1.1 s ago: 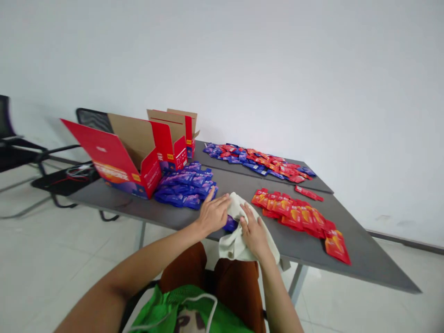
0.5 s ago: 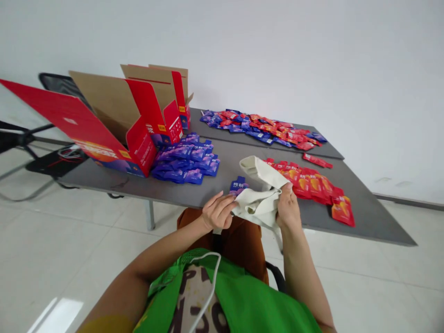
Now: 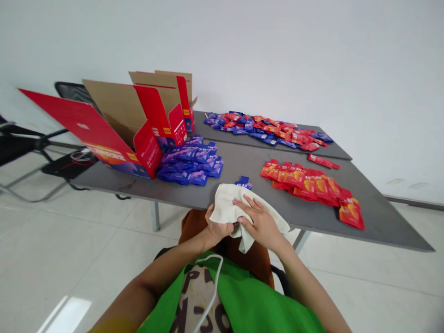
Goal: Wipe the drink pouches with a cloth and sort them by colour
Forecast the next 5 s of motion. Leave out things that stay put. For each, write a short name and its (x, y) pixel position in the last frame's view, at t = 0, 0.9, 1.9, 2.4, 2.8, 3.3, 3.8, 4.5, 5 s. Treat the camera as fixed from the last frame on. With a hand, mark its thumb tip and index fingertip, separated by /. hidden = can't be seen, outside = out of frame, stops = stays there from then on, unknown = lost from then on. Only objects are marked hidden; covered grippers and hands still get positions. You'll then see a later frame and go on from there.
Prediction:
white cloth: (241, 212) (246, 213) (256, 223) (253, 203) (252, 218) (286, 221) (263, 200) (244, 201) (243, 206)
blue drink pouch: (243, 186) (241, 182) (243, 186) (242, 186) (242, 185) (243, 193) (230, 182) (231, 190) (229, 191)
left hand: (233, 215)/(235, 206) (232, 210)/(233, 217) (231, 206)/(232, 214) (231, 208)/(233, 213) (232, 207)/(230, 213) (251, 209)/(245, 189) (223, 183)/(228, 188) (227, 188)/(232, 194) (228, 186)/(233, 192)
right hand: (239, 218)/(234, 202) (240, 205)/(232, 196) (247, 215)/(237, 208) (242, 187)/(239, 178) (244, 215)/(235, 206) (299, 195)/(279, 195) (278, 188)/(265, 182) (244, 184)/(242, 177) (238, 183)/(236, 176)

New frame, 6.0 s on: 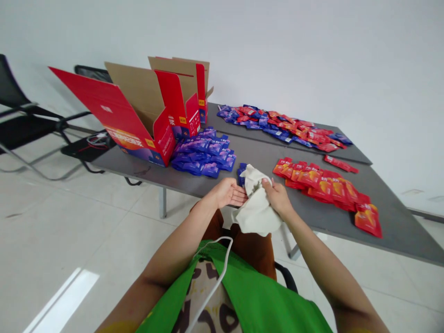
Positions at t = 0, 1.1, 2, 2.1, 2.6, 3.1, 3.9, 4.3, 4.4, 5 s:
white cloth: (257, 202) (263, 205) (262, 204) (257, 203) (256, 190) (250, 181) (254, 199) (282, 208) (286, 197) (252, 198)
blue drink pouch: (241, 176) (211, 132) hidden hidden hidden hidden hidden hidden hidden hidden
blue drink pouch: hidden hidden hidden hidden hidden (258, 121) (253, 154) (245, 182) stops
left hand: (240, 188)/(248, 192) (216, 141)/(212, 140) (203, 133)/(200, 131) (211, 132)/(208, 130) (239, 122)/(236, 121) (257, 130)/(257, 124) (251, 165)/(253, 159) (250, 194)/(251, 194) (246, 196)/(251, 191) (238, 195)/(241, 192)
right hand: (263, 180)/(265, 195) (279, 191)/(279, 196) (276, 187)/(275, 186) (271, 186)/(269, 175) (252, 192)/(254, 173) (246, 194)/(250, 175) (259, 190)/(253, 182) (296, 177)/(285, 170) (311, 172)/(298, 164) (237, 182)/(236, 172)

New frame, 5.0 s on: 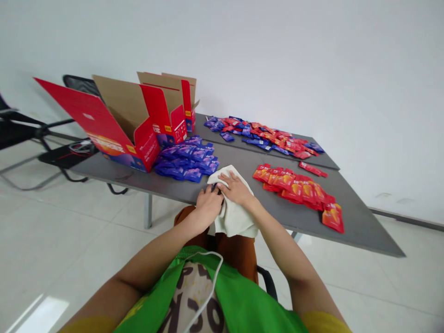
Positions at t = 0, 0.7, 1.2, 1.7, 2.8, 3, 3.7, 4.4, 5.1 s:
white cloth: (232, 202) (258, 213) (263, 203) (234, 209) (244, 213) (245, 213) (236, 197) (236, 206) (235, 207)
blue drink pouch: (227, 188) (225, 188) (235, 190) (220, 175) (220, 182) (221, 179) (224, 182) (223, 186) (232, 179)
left hand: (218, 199)/(223, 196) (216, 202)/(226, 193) (214, 193)/(229, 185) (219, 200)/(219, 200) (226, 201)/(220, 201) (233, 199)/(220, 186) (215, 178)/(219, 180) (217, 181)/(220, 182) (220, 185)/(224, 182)
right hand: (218, 186)/(218, 178) (252, 203)/(246, 197) (275, 184)/(270, 181) (226, 194)/(220, 186) (232, 197)/(225, 197) (246, 189)/(240, 193) (254, 174)/(247, 176) (235, 183)/(234, 176) (231, 204)/(220, 198)

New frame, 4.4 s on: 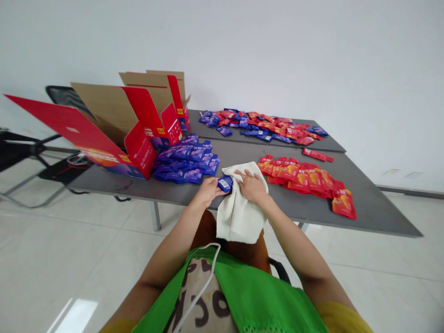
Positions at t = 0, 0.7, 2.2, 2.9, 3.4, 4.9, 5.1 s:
white cloth: (241, 203) (241, 205) (240, 208) (244, 206) (245, 202) (246, 200) (246, 194)
blue drink pouch: (225, 184) (234, 176) (226, 182) (228, 185) hidden hidden hidden
left hand: (219, 180)/(223, 180) (223, 184)/(226, 179) (221, 183)/(225, 180) (229, 184)/(227, 182) unknown
right hand: (238, 180)/(236, 172) (236, 203)/(224, 197) (235, 174)/(233, 167) (234, 188)/(236, 175) stops

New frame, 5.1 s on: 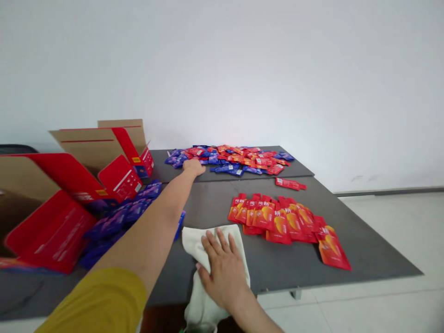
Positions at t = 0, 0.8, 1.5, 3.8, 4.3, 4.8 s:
white cloth: (214, 268) (215, 279) (210, 282) (234, 275) (190, 311) (190, 305)
blue drink pouch: (194, 174) (204, 179) (210, 251) (188, 247) (185, 261) (182, 280)
left hand: (206, 169)/(199, 167) (197, 183)/(196, 182) (202, 256)/(207, 252) (186, 245)/(195, 239) unknown
right hand: (197, 265)/(202, 238) (216, 260)/(215, 237) (186, 271)/(186, 246) (251, 255)/(237, 243) (178, 292)/(184, 248) unknown

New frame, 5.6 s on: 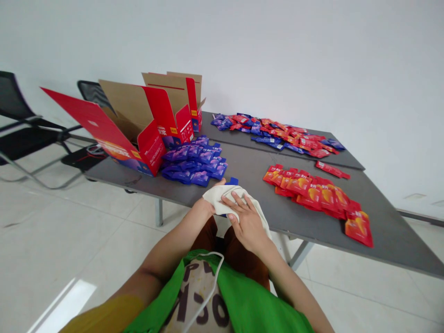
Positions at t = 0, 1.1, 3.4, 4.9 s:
white cloth: (237, 207) (234, 201) (240, 210) (249, 218)
blue drink pouch: (230, 190) (229, 180) (225, 182) (188, 138)
left hand: (226, 181)/(237, 192) (224, 182)/(237, 185) (224, 180)/(236, 180) (196, 144)/(175, 135)
right hand: (229, 215)/(220, 199) (228, 215)/(221, 199) (232, 208)/(219, 198) (264, 199)/(260, 215)

